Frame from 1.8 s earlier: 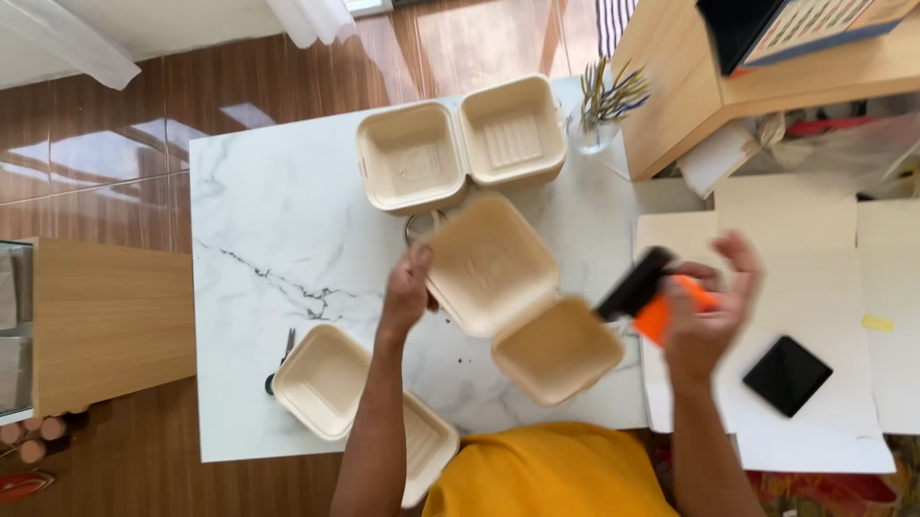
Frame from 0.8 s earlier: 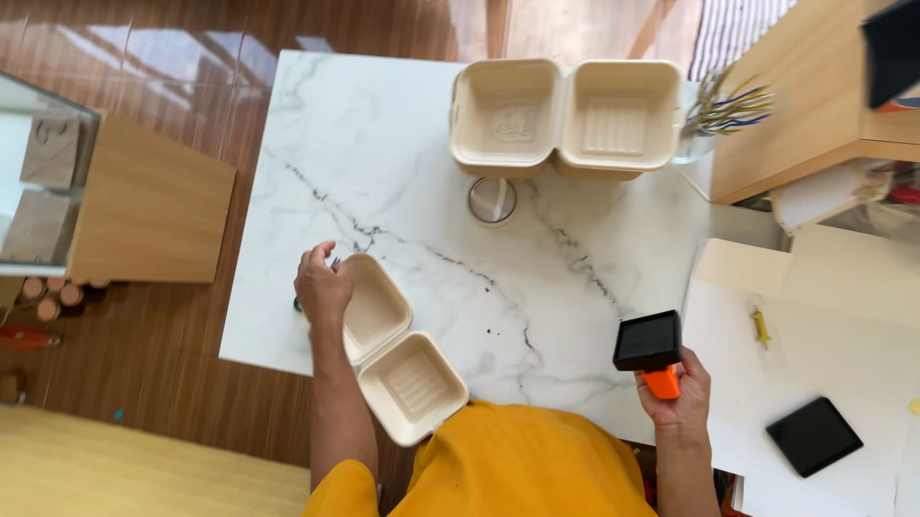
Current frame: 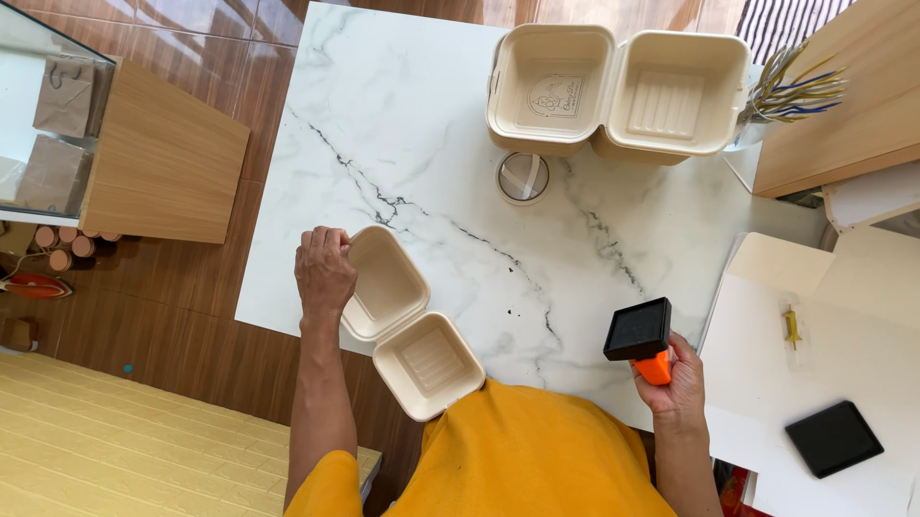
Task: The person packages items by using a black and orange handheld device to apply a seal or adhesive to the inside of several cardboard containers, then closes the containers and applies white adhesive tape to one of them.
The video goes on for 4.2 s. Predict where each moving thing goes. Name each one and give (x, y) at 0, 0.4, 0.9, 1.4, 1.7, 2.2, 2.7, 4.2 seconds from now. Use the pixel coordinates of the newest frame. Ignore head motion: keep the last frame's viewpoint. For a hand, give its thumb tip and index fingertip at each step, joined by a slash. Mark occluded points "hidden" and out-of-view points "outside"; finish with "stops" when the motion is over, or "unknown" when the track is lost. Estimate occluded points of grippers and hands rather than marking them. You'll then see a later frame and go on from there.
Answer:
black and orange stamp: (643, 340) (643, 336) (634, 336) (643, 334) (641, 332) (677, 305) (719, 333) (697, 338)
beige clamshell container: (401, 326) (405, 320) (394, 325) (394, 337) (386, 332) (477, 271) (608, 310) (608, 310)
left hand: (344, 244)/(346, 245) (346, 255)/(345, 253) (354, 311)/(342, 302) (333, 311)/(333, 303) (307, 307)/(313, 292) (443, 256)/(443, 257) (540, 328)/(535, 343) (493, 238)/(470, 195)
right hand: (668, 330)/(659, 326) (671, 327)/(659, 321) (662, 328)/(651, 323) (672, 326)/(660, 321) (669, 324)/(658, 316) (704, 311)/(689, 297) (750, 341)/(736, 322) (727, 342)/(713, 326)

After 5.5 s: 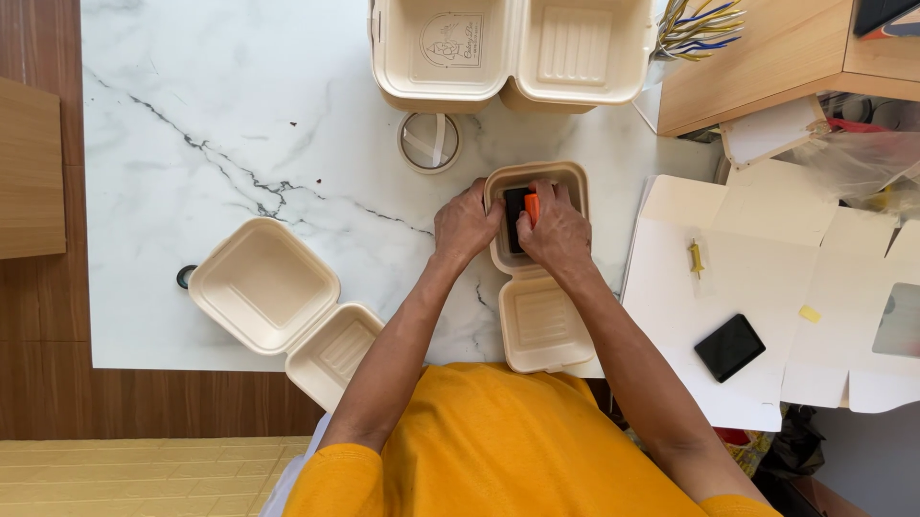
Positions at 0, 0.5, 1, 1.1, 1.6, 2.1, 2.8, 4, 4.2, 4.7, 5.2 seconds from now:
black and orange stamp: (523, 215) (516, 206) (511, 197) (510, 192) (510, 192) (517, 215) (685, 295) (619, 311) (624, 302) (602, 266) (593, 273)
beige clamshell container: (543, 273) (538, 276) (537, 268) (535, 265) (536, 264) (536, 272) (526, 12) (521, 28) stops
left hand: (501, 200)/(492, 189) (501, 200)/(488, 186) (504, 193)/(492, 173) (503, 191)/(492, 170) (483, 178)/(490, 167) (478, 192)/(482, 193) (392, 65)/(407, 62) (572, 93)/(545, 18) (411, 129)/(407, 74) (216, 229)/(214, 221) (219, 237)/(218, 236)
right hand: (524, 217)/(537, 185) (502, 203)/(534, 137) (506, 199)/(517, 137) (509, 196)/(516, 137) (509, 188)/(516, 131) (525, 207)/(544, 135) (730, 291)/(765, 273) (649, 302)/(661, 281) (656, 299)/(658, 284) (631, 258)/(622, 251) (621, 264)/(613, 259)

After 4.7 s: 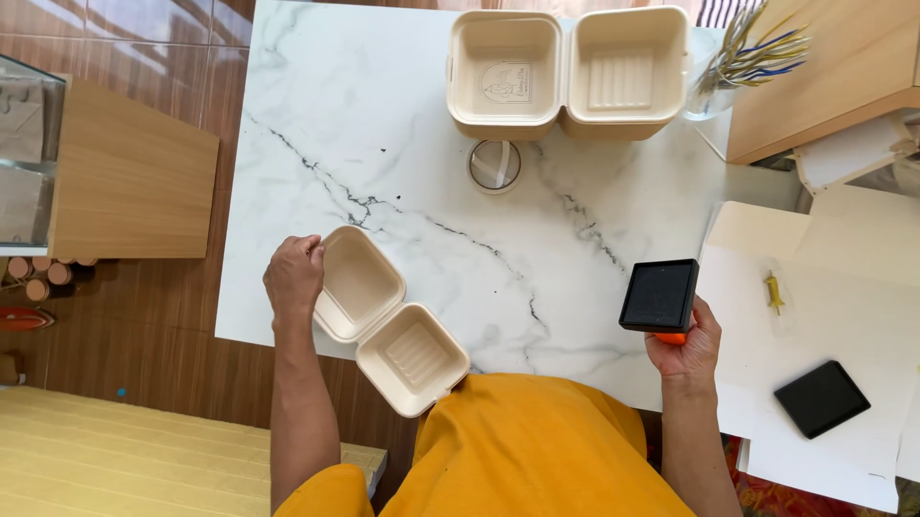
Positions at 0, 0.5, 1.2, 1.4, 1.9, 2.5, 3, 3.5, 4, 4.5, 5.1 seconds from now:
black and orange stamp: (661, 302) (651, 308) (645, 309) (644, 308) (640, 305) (624, 319) (659, 300) (671, 278) (576, 254) (576, 250) (562, 236)
beige clamshell container: (379, 322) (382, 328) (382, 329) (384, 328) (373, 337) (385, 339) (453, 271) (592, 304) (594, 312) (593, 311) (586, 316)
left hand: (319, 246)/(318, 240) (320, 253)/(319, 252) (321, 256)/(319, 255) (324, 261)/(320, 262) (295, 309)/(291, 285) (340, 339)/(336, 331) (421, 269)/(411, 268) (556, 273)/(535, 267) (551, 249)/(535, 227) (550, 248)/(536, 228) (548, 238)/(539, 226)
right hand: (692, 294)/(682, 287) (681, 300)/(673, 295) (674, 298)/(666, 293) (673, 297)/(665, 292) (672, 295)/(663, 291) (652, 303)/(643, 299) (688, 295)/(669, 288) (680, 285)/(712, 252) (576, 259)/(582, 220) (572, 247)/(584, 208) (545, 238)/(581, 178)

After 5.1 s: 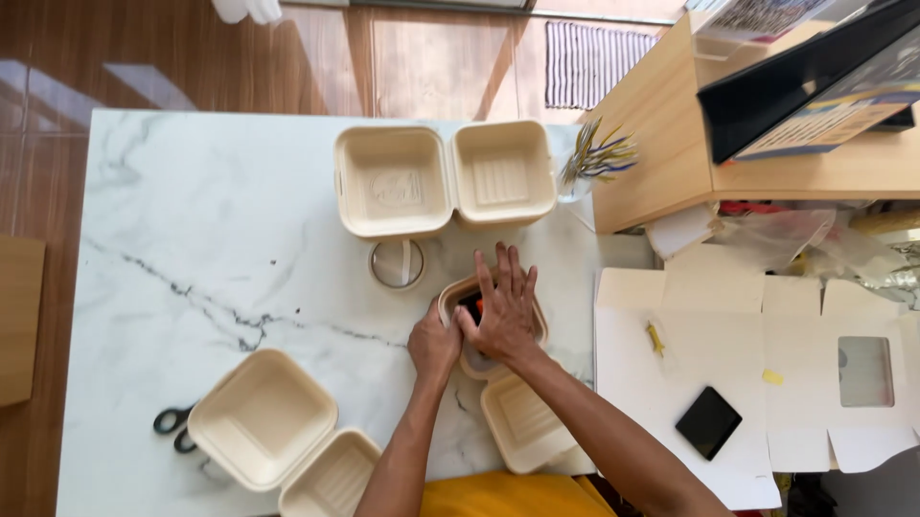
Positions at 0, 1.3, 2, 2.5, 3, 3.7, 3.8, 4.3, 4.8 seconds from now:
black and orange stamp: (474, 307) (469, 297) (638, 339) (565, 391) (570, 367) (546, 359) stops
beige clamshell container: (509, 372) (508, 351) (513, 334) (458, 181) (442, 193) stops
left hand: (460, 306)/(448, 295) (456, 289)/(453, 292) (401, 258)/(417, 257) (358, 194)/(350, 193) (236, 324)/(234, 320) (220, 377)/(217, 377) (220, 379)/(218, 380) (226, 405)/(223, 391) (265, 455)/(241, 438)
right hand: (458, 310)/(481, 250) (472, 298)/(465, 254) (661, 329)/(679, 302) (586, 376)/(590, 356) (592, 355)/(583, 349) (564, 344)/(557, 340) stops

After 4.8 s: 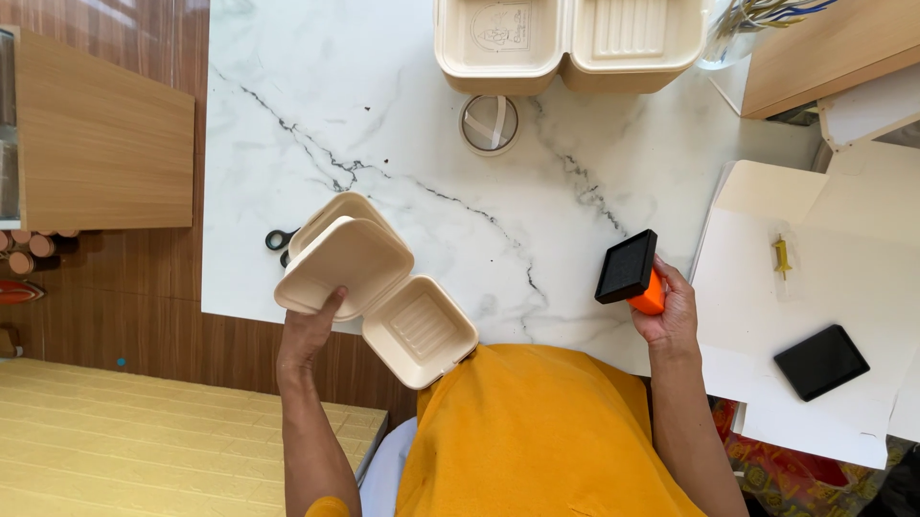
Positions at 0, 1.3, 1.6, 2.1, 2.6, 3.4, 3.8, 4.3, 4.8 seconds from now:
black and orange stamp: (632, 274) (652, 265) (725, 237) (604, 207) (576, 211) (570, 204) (569, 189) (571, 185) (566, 169)
beige clamshell container: (384, 296) (389, 268) (564, 239) (600, 266) (597, 266) (598, 260) (595, 245) (596, 232) (595, 220)
left hand: (345, 288)/(328, 274) (339, 246)/(321, 226) (525, 204)/(511, 203) (542, 194)/(523, 194) (544, 188)/(537, 182) (551, 200)/(540, 179) (555, 208)/(543, 172) (553, 178)/(549, 172) (553, 175)/(545, 170)
right hand: (660, 259)/(651, 255) (681, 255)/(668, 250) (758, 233)/(740, 217) (606, 212)/(630, 169) (577, 219)/(587, 179) (556, 180)/(580, 130) (567, 184)/(582, 123) (572, 188)/(579, 123) (561, 173)/(567, 119)

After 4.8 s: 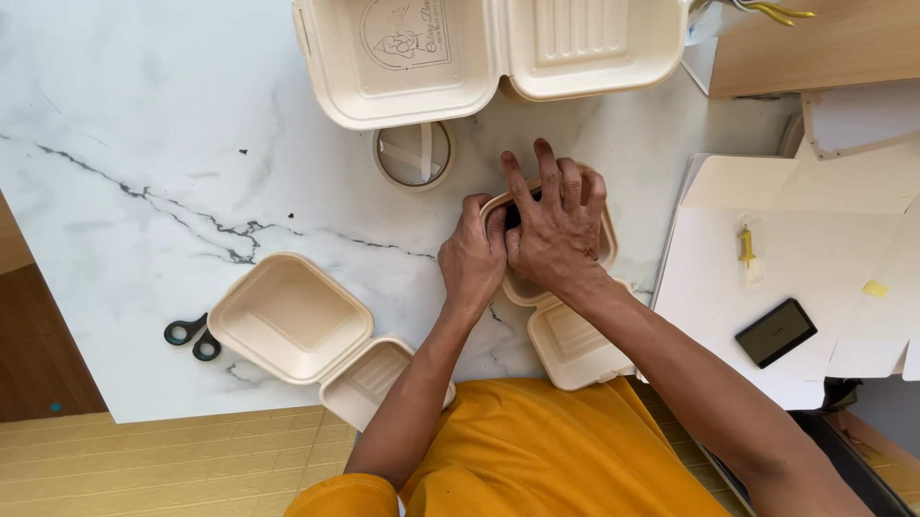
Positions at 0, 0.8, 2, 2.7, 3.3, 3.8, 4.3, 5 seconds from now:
black and orange stamp: (517, 215) (520, 240) (603, 304) (608, 291) (606, 295) (607, 296) (609, 293) (664, 266)
beige clamshell container: (563, 294) (586, 340) (537, 127) (521, 190) stops
beige clamshell container: (345, 359) (345, 359) (345, 359) (344, 353) (345, 368) (349, 354) (358, 346) (379, 306)
left hand: (502, 213)/(491, 203) (493, 249)/(487, 265) (400, 119)/(441, 129) (220, 292)/(220, 284) (233, 323)/(227, 314) (306, 387)/(285, 354) (312, 389)/(300, 358) (320, 344)/(318, 312)
right hand: (512, 216)/(511, 155) (513, 232)/(513, 159) (635, 290)/(622, 270) (641, 274)/(630, 268) (639, 278)/(627, 263) (642, 280)/(627, 262) (643, 276)/(633, 268) (693, 257)/(676, 248)

